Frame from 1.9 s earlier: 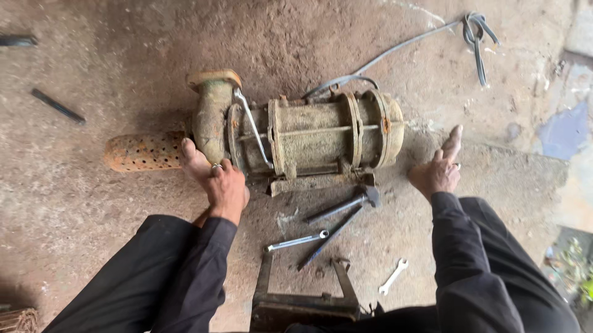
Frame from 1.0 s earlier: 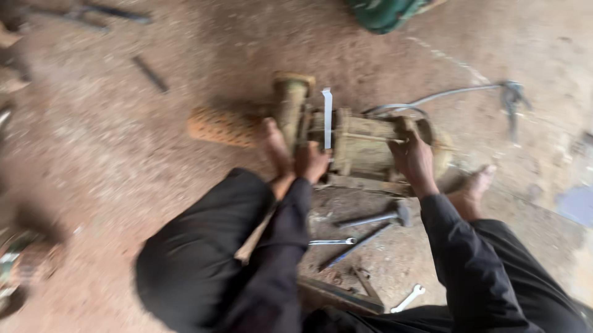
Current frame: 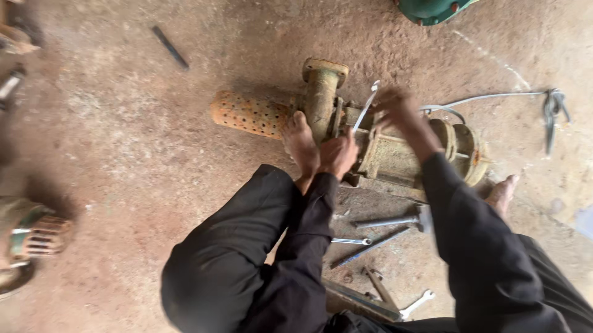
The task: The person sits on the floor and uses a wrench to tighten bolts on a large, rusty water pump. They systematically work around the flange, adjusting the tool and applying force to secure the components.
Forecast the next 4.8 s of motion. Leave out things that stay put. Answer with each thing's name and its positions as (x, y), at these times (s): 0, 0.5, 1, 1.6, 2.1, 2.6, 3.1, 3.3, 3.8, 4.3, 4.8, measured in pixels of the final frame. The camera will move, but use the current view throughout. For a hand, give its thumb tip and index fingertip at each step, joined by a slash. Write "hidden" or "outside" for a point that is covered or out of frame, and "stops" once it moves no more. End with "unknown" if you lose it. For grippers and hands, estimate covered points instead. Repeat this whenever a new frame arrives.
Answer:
silver ring wrench: (364, 111) (320, 109) (375, 107) (338, 187) (333, 184) (329, 182) (326, 180) (329, 176) (346, 134) (351, 131) (348, 128)
left hand: (360, 141)/(352, 125) (339, 135)/(327, 127) (361, 133)/(361, 119) (351, 148)/(348, 135) (309, 148)/(312, 131) (328, 157)/(323, 154) (341, 157)/(341, 151) (340, 158)/(340, 154) (339, 153)/(343, 158) (352, 159)/(342, 159) (351, 150)/(344, 140)
right hand: (390, 97)/(379, 98) (455, 230)/(475, 230) (438, 197)/(451, 180) (339, 211)/(341, 199) (334, 211)/(336, 195) (331, 208)/(334, 192) (329, 205)/(334, 189) (333, 195)/(335, 184) (355, 105)/(360, 110) (361, 89)/(361, 105) (360, 91)/(362, 102)

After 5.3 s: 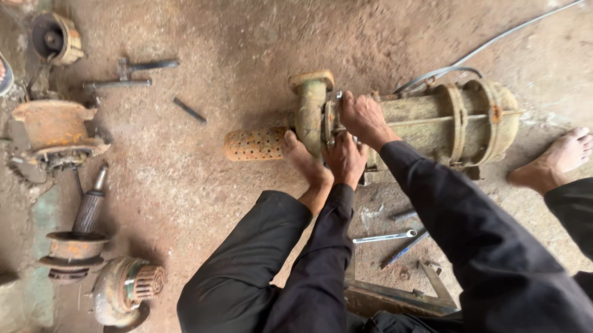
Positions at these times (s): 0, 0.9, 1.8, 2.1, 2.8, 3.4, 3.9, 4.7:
silver ring wrench: (341, 120) (345, 107) (356, 179) (357, 180) (360, 176) (361, 149) (360, 121) (346, 122)
left hand: (359, 142)/(348, 133) (333, 169)/(328, 158) (353, 154)/(357, 160) (363, 154)/(362, 145) (360, 159)/(363, 150) (358, 152)/(364, 150) (362, 155)/(368, 157) (357, 145)/(347, 140)
right hand: (340, 92)/(346, 104) (342, 79)/(346, 96) (354, 201)/(353, 188) (353, 206)/(352, 194) (359, 204)/(359, 195) (364, 146)/(366, 134) (349, 87)/(360, 90) (338, 86)/(347, 99)

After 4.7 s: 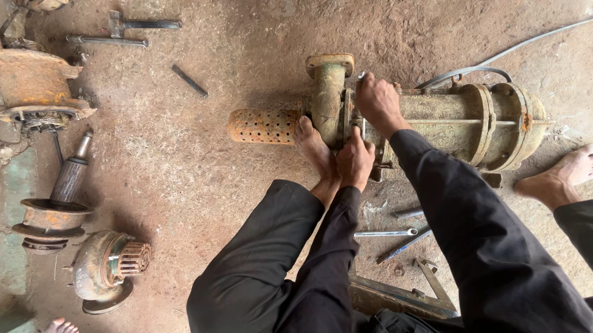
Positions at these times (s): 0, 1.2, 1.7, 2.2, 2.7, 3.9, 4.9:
silver ring wrench: (362, 113) (398, 171) (383, 175) (373, 171) (363, 172) (370, 164) (377, 104)
left hand: (370, 138)/(360, 131) (344, 149)/(343, 150) (340, 147)/(340, 154) (370, 149)/(374, 158) (369, 147)/(372, 146) (367, 140)/(371, 147) (363, 136)/(361, 130)
right hand: (359, 72)/(365, 88) (408, 187)/(409, 180) (388, 195)/(389, 183) (373, 191)/(378, 177) (356, 201)/(357, 189) (373, 172)/(376, 171) (385, 72)/(386, 81)

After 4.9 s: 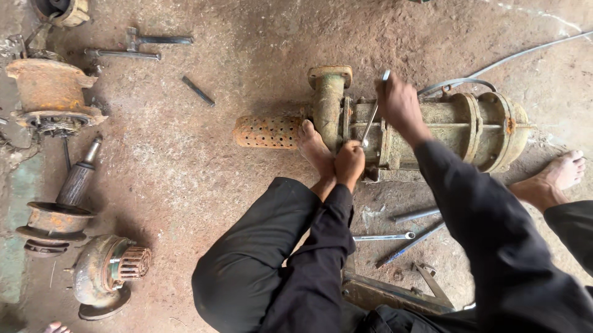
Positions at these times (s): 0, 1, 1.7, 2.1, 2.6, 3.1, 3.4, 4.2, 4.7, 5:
silver ring wrench: (374, 111) (364, 179) (368, 167) (371, 163) (373, 123) (373, 116) (366, 178) (367, 177) (369, 178) (388, 139)
left hand: (361, 141)/(359, 137) (376, 157)/(373, 144) (382, 144)/(380, 140) (376, 144)/(380, 142) (370, 138)/(373, 139) (365, 134)/(366, 132) (363, 140)/(371, 143) (372, 154)/(378, 145) (370, 152)/(377, 145) (370, 144)/(375, 143)
right hand: (380, 81)/(381, 90) (363, 210)/(358, 196) (365, 187)/(368, 182) (370, 182)/(372, 177) (367, 88)/(373, 92) (382, 79)/(385, 84) (367, 200)/(368, 195) (364, 209)/(362, 196) (366, 210)/(362, 198) (396, 126)/(400, 127)

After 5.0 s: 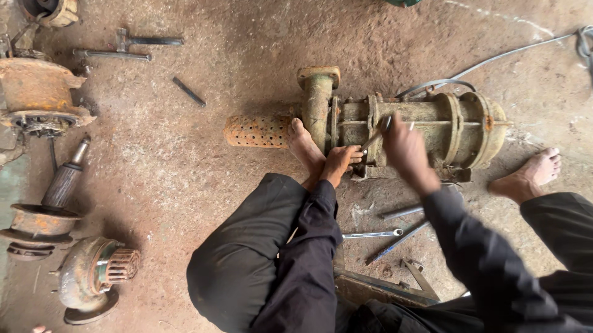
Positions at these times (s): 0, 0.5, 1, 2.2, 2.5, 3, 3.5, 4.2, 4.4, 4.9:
silver ring wrench: (374, 137) (365, 120) (350, 175) (355, 171) (354, 135) (358, 122) (349, 165) (355, 178) stops
left hand: (358, 142)/(363, 142) (358, 142)/(362, 144) (358, 143)/(363, 139) (360, 148)/(364, 144) (353, 138)/(360, 142) (358, 137)/(363, 140) (348, 132)/(358, 135) (363, 140)/(369, 143) (363, 145)/(366, 142) (364, 149)/(368, 143)
right hand: (382, 124)/(386, 125) (358, 81)/(374, 67) (344, 208)/(344, 197) (350, 196)/(348, 184) (354, 127)/(362, 130) (345, 85)/(355, 84) (347, 186)/(349, 178) (351, 210)/(349, 197) stops

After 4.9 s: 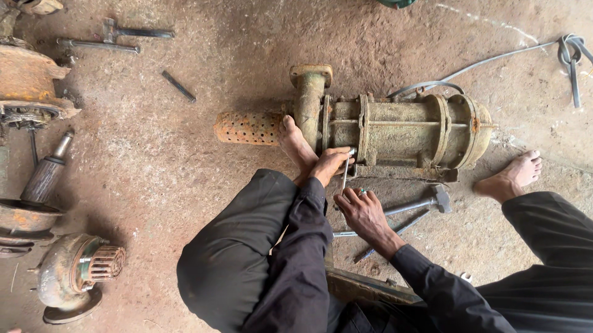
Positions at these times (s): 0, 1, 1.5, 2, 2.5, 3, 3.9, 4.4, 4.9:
silver ring wrench: (345, 177) (344, 162) (368, 119) (342, 175) (343, 175) (352, 167) (362, 119) (346, 178) (346, 175)
left hand: (354, 148)/(359, 142) (346, 136)/(357, 142) (346, 140)/(355, 148) (351, 142)/(353, 141) (358, 153)/(355, 139) (356, 149)/(359, 141) (352, 137)/(358, 138) (356, 148)/(357, 142) (356, 150)/(355, 139)
right hand: (342, 209)/(338, 197) (338, 174)/(342, 167) (373, 83)/(371, 89) (339, 204)/(337, 195) (343, 203)/(338, 192) (353, 194)/(351, 184) (357, 72)/(361, 85) (343, 205)/(340, 196) (342, 207)/(338, 196)

